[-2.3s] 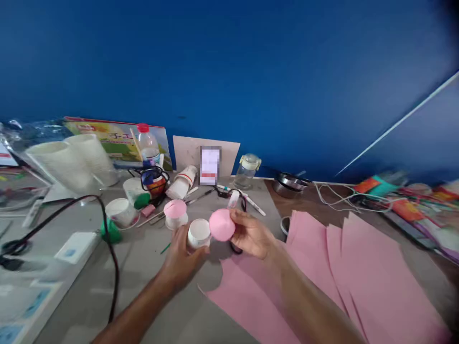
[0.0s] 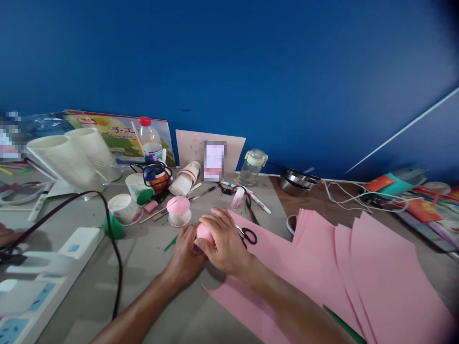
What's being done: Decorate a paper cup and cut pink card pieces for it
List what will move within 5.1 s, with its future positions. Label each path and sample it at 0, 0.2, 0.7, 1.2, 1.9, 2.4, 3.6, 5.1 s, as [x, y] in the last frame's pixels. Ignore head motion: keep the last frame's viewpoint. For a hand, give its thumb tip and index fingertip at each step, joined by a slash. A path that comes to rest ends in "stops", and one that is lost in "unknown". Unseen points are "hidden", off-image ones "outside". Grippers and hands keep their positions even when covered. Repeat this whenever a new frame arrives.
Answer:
white paper cup: [202, 244] [200, 244] [201, 245] [196, 239] [205, 228] [211, 219] [198, 219] [196, 205]
round pink card piece: [204, 232] [203, 232] [205, 234] [199, 226] [210, 215] [217, 207] [200, 207] [202, 194]
paper cup with pink top: [179, 211] [179, 211] [179, 211] [179, 211] [179, 211] [179, 211] [169, 219] [168, 222]
left hand: [203, 245]/[207, 231] [202, 245]/[208, 237] [204, 243]/[208, 237] [203, 239]/[198, 223] [207, 241]/[196, 223] [185, 220]/[161, 202] [171, 222]/[161, 208] [154, 234]/[151, 220]
right hand: [198, 239]/[197, 221] [197, 240]/[196, 222] [192, 246]/[203, 210] [202, 251]/[207, 207] [209, 230]/[210, 212] [214, 221]/[219, 202] [199, 222]/[201, 203] [197, 206]/[203, 192]

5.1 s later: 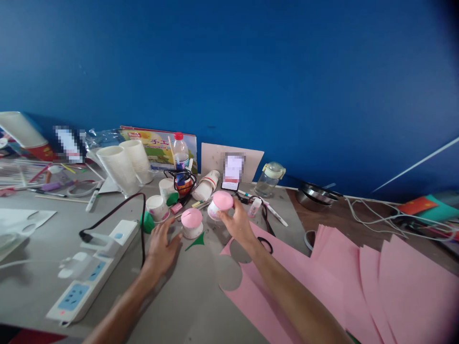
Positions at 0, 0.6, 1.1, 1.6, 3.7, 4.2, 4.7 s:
white paper cup: [217, 209] [216, 222] stops
round pink card piece: [223, 200] [219, 211] stops
white printed paper cup: [156, 207] [162, 207] [169, 199] [160, 178] hidden hidden hidden
paper cup with green card attached: [168, 191] [168, 191] [168, 191] [168, 191] [160, 208] [174, 228] [189, 250]
black power cable: [143, 197] [143, 197] [143, 197] [143, 197] [143, 197] [105, 237] [81, 262]
left hand: [180, 231]/[178, 219] [161, 208]/[158, 192] [168, 201]/[166, 185] [162, 176]/[157, 162] [170, 218]/[155, 214] unknown
right hand: [219, 211]/[224, 199] [219, 223]/[223, 207] [222, 220]/[226, 205] stops

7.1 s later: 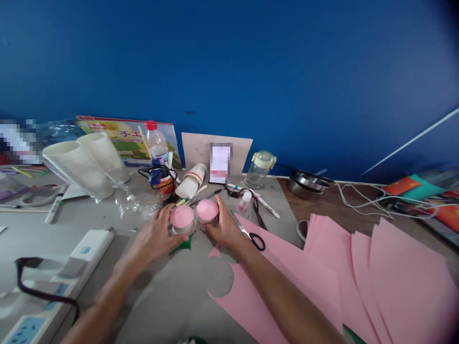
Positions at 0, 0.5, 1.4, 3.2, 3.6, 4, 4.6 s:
white paper cup: [207, 220] [177, 211] [146, 204] [134, 205] [143, 199] stops
round pink card piece: [207, 209] [176, 199] [141, 194] [131, 196] [134, 191] stops
paper cup with pink top: [182, 221] [132, 203] [125, 212] [88, 203] [111, 203] [133, 216] [136, 215]
small pink glue cap: [164, 213] [164, 213] hidden hidden hidden [163, 213] [174, 209]
left hand: [184, 229]/[174, 206] [147, 205]/[126, 190] [137, 211]/[109, 200] [112, 203]/[50, 196] [129, 207]/[80, 191] [143, 217]/[118, 195] [143, 219]/[117, 198]
right hand: [205, 225]/[214, 196] [177, 215]/[185, 187] [145, 207]/[156, 185] [133, 208]/[148, 187] [150, 219]/[160, 201] [163, 216]/[165, 203] [171, 213]/[177, 198]

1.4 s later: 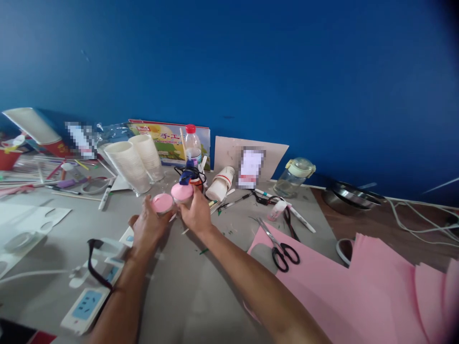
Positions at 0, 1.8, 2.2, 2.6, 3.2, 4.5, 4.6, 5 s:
white paper cup: [184, 202] [172, 201] [180, 195] stops
round pink card piece: [181, 192] [171, 192] [174, 188] stops
paper cup with pink top: [164, 206] [140, 195] [157, 197] [172, 211] stops
small pink glue cap: hidden hidden hidden [196, 211] [208, 210] [234, 226] stops
left hand: [174, 207]/[150, 194] [157, 197]/[113, 187] [170, 203]/[133, 184] [180, 213]/[159, 191] [178, 215]/[158, 193] [224, 215]/[226, 219] [224, 215]/[226, 218] [218, 215]/[219, 217]
right hand: [180, 204]/[191, 184] [169, 203]/[183, 185] [184, 215]/[193, 199] [195, 214]/[197, 202] [204, 212]/[210, 199] [233, 225]/[236, 217] [239, 226]/[241, 216] [270, 227]/[264, 226]

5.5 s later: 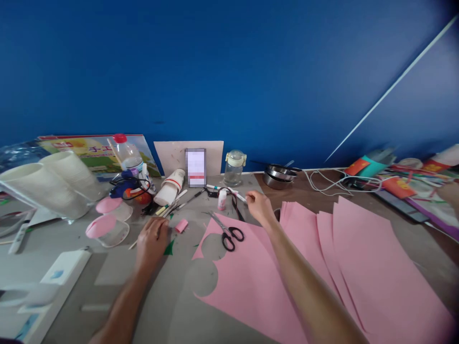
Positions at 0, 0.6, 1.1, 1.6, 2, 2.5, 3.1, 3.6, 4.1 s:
black-handled scissors: [227, 232] [226, 233] [221, 233] [218, 241] [220, 241] [229, 239] [232, 240] [226, 236] [227, 254]
pink card sheet with circular cutouts: [251, 277] [251, 277] [249, 290] [249, 295] [245, 287] stops
left hand: [166, 221]/[170, 223] [188, 239]/[192, 238] [202, 266]/[199, 268] [201, 252]/[203, 250] [201, 250]/[204, 249] [200, 262]/[206, 244] [188, 237]/[192, 232] [183, 232]/[183, 222] [177, 229]/[180, 226]
right hand: [249, 197]/[244, 197] [238, 228]/[232, 230] [224, 241]/[222, 239] [222, 247]/[222, 243] [225, 245]/[221, 240] [235, 250]/[224, 245] [235, 248]/[228, 239] [231, 239]/[230, 240] [205, 225]/[201, 220]

